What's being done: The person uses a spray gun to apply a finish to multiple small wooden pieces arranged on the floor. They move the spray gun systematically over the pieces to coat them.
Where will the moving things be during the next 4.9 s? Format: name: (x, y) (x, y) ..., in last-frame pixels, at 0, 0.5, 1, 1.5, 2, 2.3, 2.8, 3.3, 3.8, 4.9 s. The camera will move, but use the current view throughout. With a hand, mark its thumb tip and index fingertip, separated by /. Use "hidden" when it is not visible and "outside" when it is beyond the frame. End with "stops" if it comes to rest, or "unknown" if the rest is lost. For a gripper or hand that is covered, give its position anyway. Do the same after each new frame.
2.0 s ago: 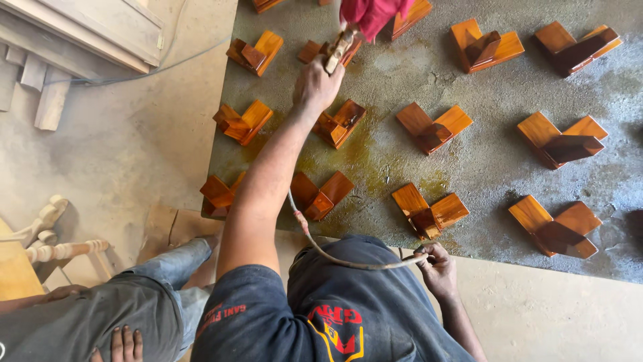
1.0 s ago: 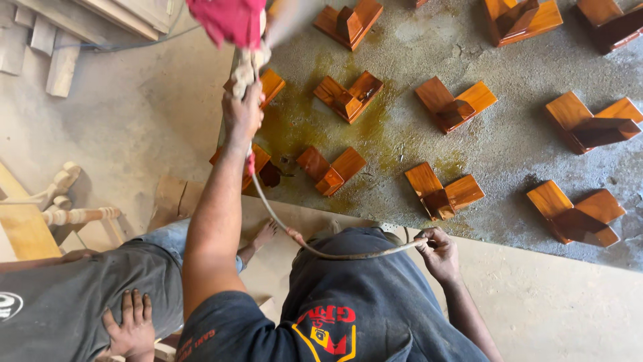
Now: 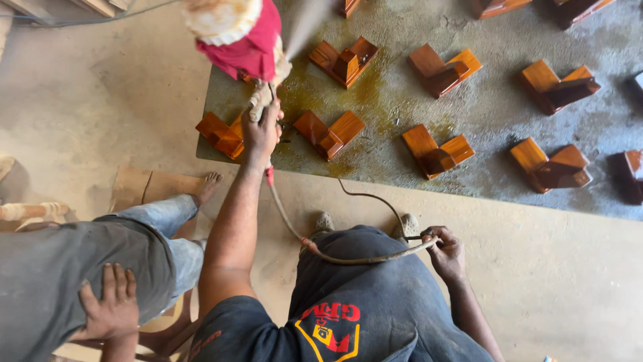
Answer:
spray gun with red cloth-wrapped cup: (254, 52) (332, 60) (369, 57) (397, 47) (420, 56) (396, 130) (421, 155) (392, 159) (319, 149) (251, 111)
thin air hose with red tape: (347, 262) (392, 266) (394, 269) (396, 248) (397, 249) (392, 267) (399, 280) (385, 296) (385, 310) (378, 295)
left hand: (275, 103)/(277, 102) (340, 107)/(334, 109) (366, 99)/(356, 102) (375, 93)/(364, 94) (397, 97)/(389, 95) (377, 164)/(367, 160) (396, 185)/(381, 175) (366, 190)/(350, 182) (329, 193)/(328, 188) (280, 157)/(283, 159)
right hand: (423, 237)/(426, 236) (459, 232)/(459, 231) (457, 233)/(457, 230) (466, 227)/(465, 225) (457, 221)/(458, 219) (446, 226)/(445, 224) (446, 235)/(445, 232) (439, 249)/(438, 247) (445, 259)/(445, 257) (444, 251)/(445, 251)

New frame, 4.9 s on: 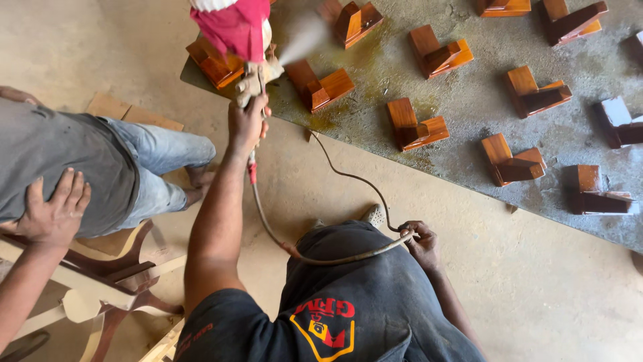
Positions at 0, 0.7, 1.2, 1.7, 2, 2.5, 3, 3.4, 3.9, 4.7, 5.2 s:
spray gun with red cloth-wrapped cup: (243, 40) (249, 56) (267, 69) (215, 162) (218, 193) (297, 176) (303, 213) (325, 211) (228, 198) (215, 192) (142, 185)
thin air hose with red tape: (332, 262) (326, 268) (333, 279) (353, 308) (363, 327) (347, 322) (345, 323) (347, 323) (337, 321) (324, 299) (328, 279)
left hand: (263, 96)/(266, 100) (266, 117)/(271, 120) (281, 125)/(286, 123) (255, 204)/(258, 205) (264, 231)/(270, 230) (311, 215)/(312, 212) (306, 241)/(300, 232) (317, 246)/(312, 243) (253, 232)/(249, 232) (239, 225)/(231, 220) (199, 210)/(202, 209)
right hand: (402, 232)/(403, 233) (401, 237)/(403, 237) (407, 242)/(407, 240) (411, 241)/(411, 235) (408, 249)/(406, 242) (401, 253)/(400, 245) (397, 256)/(397, 246) (393, 252)/(392, 243) (387, 245)/(386, 236) (372, 222)/(374, 215) (367, 206)/(369, 200)

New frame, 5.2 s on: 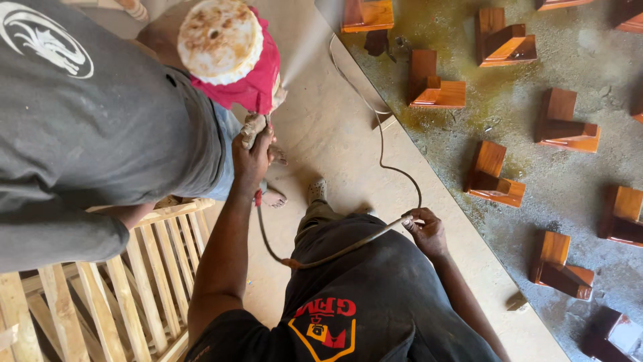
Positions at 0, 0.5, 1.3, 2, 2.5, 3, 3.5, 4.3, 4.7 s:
spray gun with red cloth-wrapped cup: (239, 78) (259, 17) outside outside (509, 74) (518, 190) (527, 201) (521, 255) (522, 237)
thin air hose with red tape: (327, 258) (319, 238) (308, 216) (313, 178) (397, 125) (403, 170) (402, 181) (396, 207) (397, 199)
left hand: (270, 130)/(271, 131) (284, 74)/(288, 72) (304, 13)/(304, 20) (379, 9)/(385, 0) (483, 105)/(502, 103) (456, 199)/(445, 219) (453, 213)/(459, 223) (444, 247)/(447, 252) (447, 236)/(446, 242)
right hand: (403, 221)/(407, 217) (396, 206)/(400, 205) (395, 211)/(400, 211) (386, 189)/(388, 190) (374, 289)/(373, 292) outside outside outside outside

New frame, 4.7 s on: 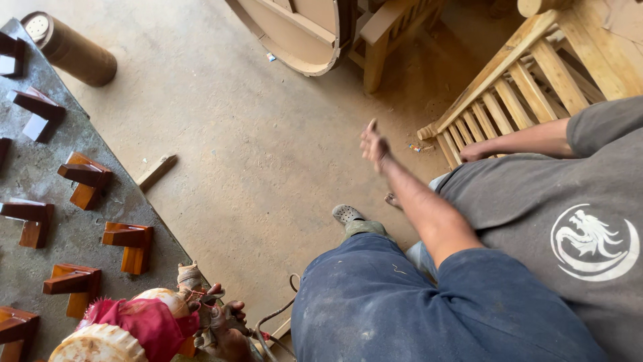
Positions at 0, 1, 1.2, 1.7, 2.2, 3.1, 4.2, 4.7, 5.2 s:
spray gun with red cloth-wrapped cup: (149, 322) (147, 349) (153, 345) (155, 342) outside outside outside outside outside
thin air hose with red tape: (261, 326) (261, 336) (264, 333) (277, 323) (286, 348) (297, 341) (358, 334) (347, 349) (305, 359)
left hand: (213, 303)/(215, 288) (209, 320)/(204, 308) (212, 314)/(209, 301) (201, 315)/(193, 302) (183, 339)/(173, 325) outside outside outside outside
right hand: (372, 119)/(363, 124) (433, 6)/outside (396, 14)/(364, 19) (252, 282)/(248, 298) (288, 347)/(283, 350) (275, 320)/(275, 311) (290, 306)/(287, 306) (264, 322)/(265, 309) (241, 328)/(245, 314)

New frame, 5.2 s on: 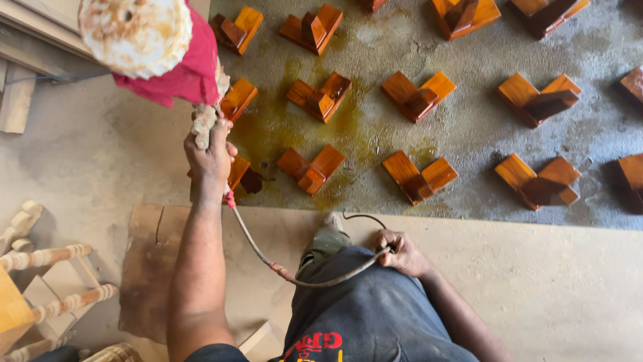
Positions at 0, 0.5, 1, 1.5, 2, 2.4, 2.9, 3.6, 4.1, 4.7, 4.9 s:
spray gun with red cloth-wrapped cup: (176, 62) outside outside outside outside outside outside outside outside outside outside
thin air hose with red tape: (316, 286) (294, 203) (301, 171) (294, 179) (314, 174) (348, 167) (366, 158) (378, 151) (392, 142) stops
left hand: (220, 124)/(223, 119) outside/(243, 3) outside outside outside outside outside outside outside outside outside
right hand: (381, 262)/(386, 254) (360, 219)/(370, 217) (357, 206)/(359, 205) (363, 206)/(364, 210) (395, 206)/(382, 207) (422, 211)/(403, 211) (431, 212)/(410, 211) (444, 211)/(417, 210) stops

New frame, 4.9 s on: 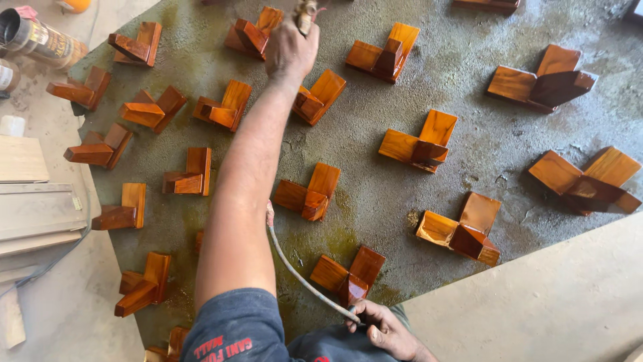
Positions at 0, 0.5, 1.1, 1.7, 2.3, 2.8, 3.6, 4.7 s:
spray gun with red cloth-wrapped cup: (305, 12) outside (295, 81) (296, 87) (160, 109) (152, 99) (189, 167) (124, 234)
thin air hose with red tape: (296, 276) (300, 275) (272, 350) (285, 355) outside (272, 337) outside outside
left hand: (315, 13)/(306, 20) (316, 16)/(307, 29) (266, 132)/(255, 133) (274, 142)/(266, 144) (198, 162)/(202, 161) (170, 119)/(180, 128) (212, 225)/(209, 218) (179, 267)/(189, 267)
right hand: (373, 333)/(352, 321) (376, 330)/(356, 318) (358, 331)/(355, 329) (350, 332)/(350, 329) (341, 333)/(344, 330) (340, 332)/(343, 329) (340, 339)/(344, 337) outside

